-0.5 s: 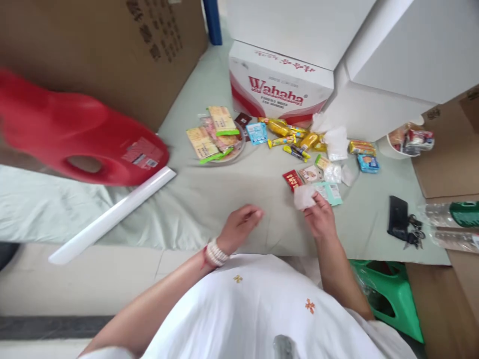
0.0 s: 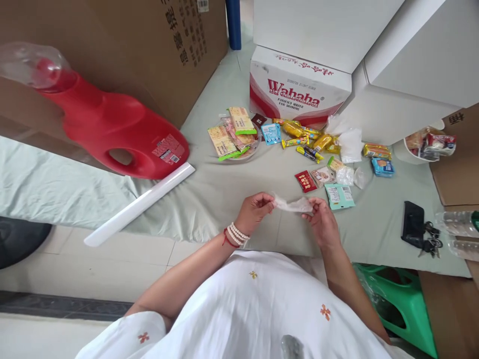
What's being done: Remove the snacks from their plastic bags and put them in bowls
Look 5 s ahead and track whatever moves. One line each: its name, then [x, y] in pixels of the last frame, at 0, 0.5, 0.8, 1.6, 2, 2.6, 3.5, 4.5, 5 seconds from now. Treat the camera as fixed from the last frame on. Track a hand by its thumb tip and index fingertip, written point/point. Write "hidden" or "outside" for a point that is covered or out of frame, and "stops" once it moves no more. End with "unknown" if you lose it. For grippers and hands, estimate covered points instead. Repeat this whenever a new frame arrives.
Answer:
clear plastic wrap sheet: [293, 205] [280, 201] [284, 202] [282, 195] [280, 198] [280, 208] [271, 197] [268, 215] [267, 213]
left hand: [280, 203]/[274, 204] [273, 196]/[266, 195] [269, 204]/[275, 204] [271, 201]/[270, 200] [265, 200]/[259, 194] [268, 197]/[265, 203] [259, 214]/[255, 203] [255, 192]/[257, 201] [241, 172]/[256, 181]
right hand: [318, 202]/[310, 201] [288, 209]/[286, 207] [290, 202]/[290, 202] [308, 188]/[307, 191] [292, 203]/[295, 208] [304, 210]/[303, 214] [263, 222]/[262, 224] [278, 188]/[279, 183] [285, 192]/[286, 190]

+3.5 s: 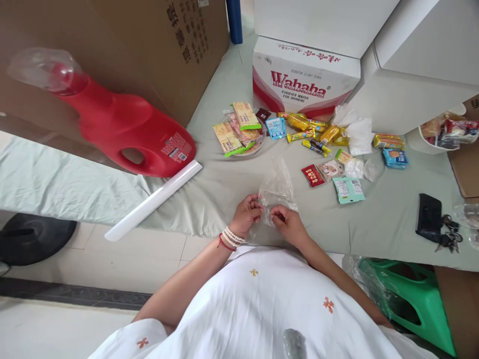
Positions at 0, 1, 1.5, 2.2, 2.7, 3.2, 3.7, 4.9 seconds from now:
clear plastic wrap sheet: [277, 191] [276, 209] [275, 207] [286, 211] [286, 206] [283, 202] [281, 200] [285, 185]
left hand: [266, 209]/[262, 198] [261, 187]/[263, 196] [246, 167]/[261, 176] [277, 186]/[276, 189] [277, 185]/[274, 190] [277, 185]/[272, 188] [272, 181]/[272, 190] [258, 176]/[258, 184]
right hand: [270, 217]/[269, 219] [284, 183]/[285, 177] [291, 186]/[292, 185] [287, 185]/[289, 186] [286, 185]/[286, 190] [287, 189]/[287, 193] [272, 199]/[277, 193] [316, 178]/[321, 184]

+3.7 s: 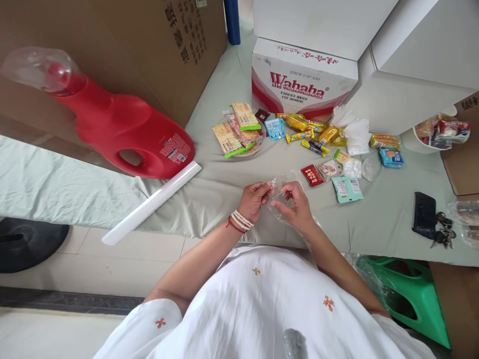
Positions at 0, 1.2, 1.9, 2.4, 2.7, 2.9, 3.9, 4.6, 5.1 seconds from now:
clear plastic wrap sheet: [282, 199] [287, 185] [281, 182] [285, 190] [277, 183] [284, 182] [289, 196] stops
yellow and dark snack bars: [310, 143] [310, 143] [310, 143] [310, 143] [310, 143] [310, 143] [308, 141] [298, 144] [295, 143]
left hand: [274, 181]/[273, 190] [259, 176]/[259, 184] [256, 177]/[257, 181] [265, 178]/[266, 184] [248, 173]/[245, 173] [264, 188]/[269, 179] [262, 216]/[266, 197] stops
right hand: [274, 199]/[278, 193] [317, 178]/[322, 183] [296, 202]/[292, 200] [296, 193]/[293, 195] [310, 188]/[313, 190] [305, 190]/[307, 193] [307, 149]/[311, 147] [302, 162]/[300, 138] [296, 146]/[299, 140]

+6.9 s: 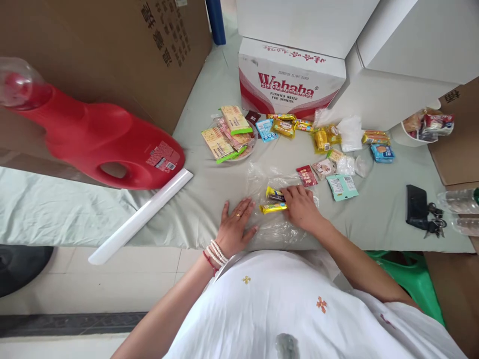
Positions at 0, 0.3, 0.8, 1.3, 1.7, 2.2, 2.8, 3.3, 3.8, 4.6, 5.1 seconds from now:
clear plastic wrap sheet: [278, 207] [276, 208] [278, 198] [277, 190] [281, 191] [272, 195] [271, 199] [282, 202] [284, 204] [272, 201] [375, 169]
yellow and dark snack bars: [275, 200] [282, 202] [282, 202] [283, 196] [285, 196] [276, 196] [271, 199] [282, 202] [283, 203] [271, 201] [374, 169]
left hand: [253, 226]/[255, 203] [243, 234]/[253, 218] [248, 197]/[247, 203] [269, 204]/[275, 193] [280, 205]/[286, 199] [267, 213]/[277, 211] [257, 199]/[251, 198] [275, 202]/[278, 204] [276, 202]/[274, 195] [261, 211]/[271, 194] [239, 217]/[230, 198]
right hand: [285, 208]/[280, 192] [295, 240]/[290, 226] [306, 202]/[302, 205] [300, 191]/[301, 191] [287, 179]/[289, 167] [284, 210]/[269, 205] [283, 209]/[268, 205] [294, 205]/[289, 197] [292, 195]/[289, 198] [277, 214]/[269, 203] [380, 175]/[374, 170]

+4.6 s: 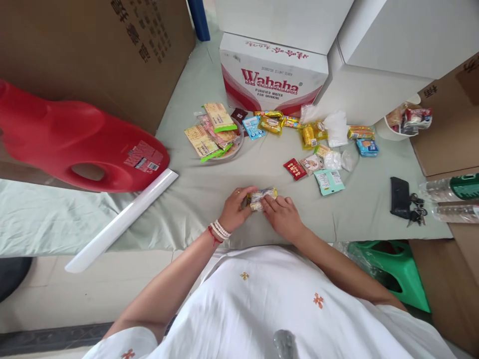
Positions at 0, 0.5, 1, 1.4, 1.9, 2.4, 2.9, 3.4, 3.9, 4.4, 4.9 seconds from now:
clear plastic wrap sheet: [260, 198] [360, 163] [374, 160] stops
yellow and dark snack bars: [260, 198] [360, 163] [374, 160] stops
clear plastic wrap sheet: [332, 160] [332, 160] [332, 160] [332, 160] [309, 188] [285, 208] [281, 203] [276, 205] [286, 202] [274, 197] [276, 208]
left hand: [251, 208]/[260, 191] [227, 215]/[218, 197] [230, 223]/[230, 212] [228, 225]/[233, 217] [266, 205]/[266, 207] [284, 205]/[278, 209] [272, 205]/[267, 209] [262, 206]/[257, 210] [246, 209]/[241, 213] [273, 190]/[272, 185] [275, 200]/[274, 203]
right hand: [267, 211]/[259, 200] [365, 169]/[361, 165] [382, 162]/[385, 163] [345, 144]/[345, 144] [312, 184]/[308, 180] [292, 205]/[287, 206] [308, 198]/[308, 198] [293, 201]/[296, 207] [325, 186]/[325, 192] [309, 179]/[311, 183] [295, 188]/[295, 193]

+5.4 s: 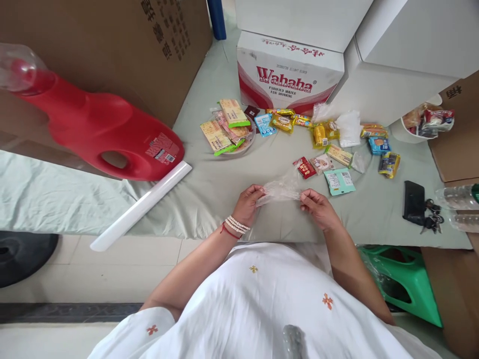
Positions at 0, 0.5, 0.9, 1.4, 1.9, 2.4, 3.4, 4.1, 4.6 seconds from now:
clear plastic wrap sheet: [283, 189] [293, 193] [297, 198] [297, 196] [295, 202] [287, 200] [281, 180] [266, 182] [273, 190]
left hand: [267, 190]/[263, 193] [277, 195]/[276, 193] [272, 195]/[269, 194] [285, 185]/[281, 188] [285, 197]/[281, 198] [276, 185]/[273, 180] [261, 179]/[255, 181] [244, 173]/[244, 183] [270, 184]/[261, 189]
right hand: [301, 196]/[301, 201] [300, 198]/[299, 192] [313, 201]/[314, 199] [309, 199]/[311, 200] [298, 183]/[304, 174] [297, 180]/[297, 180] [298, 185]/[301, 189] [300, 185]/[301, 190] [283, 192]/[288, 190]

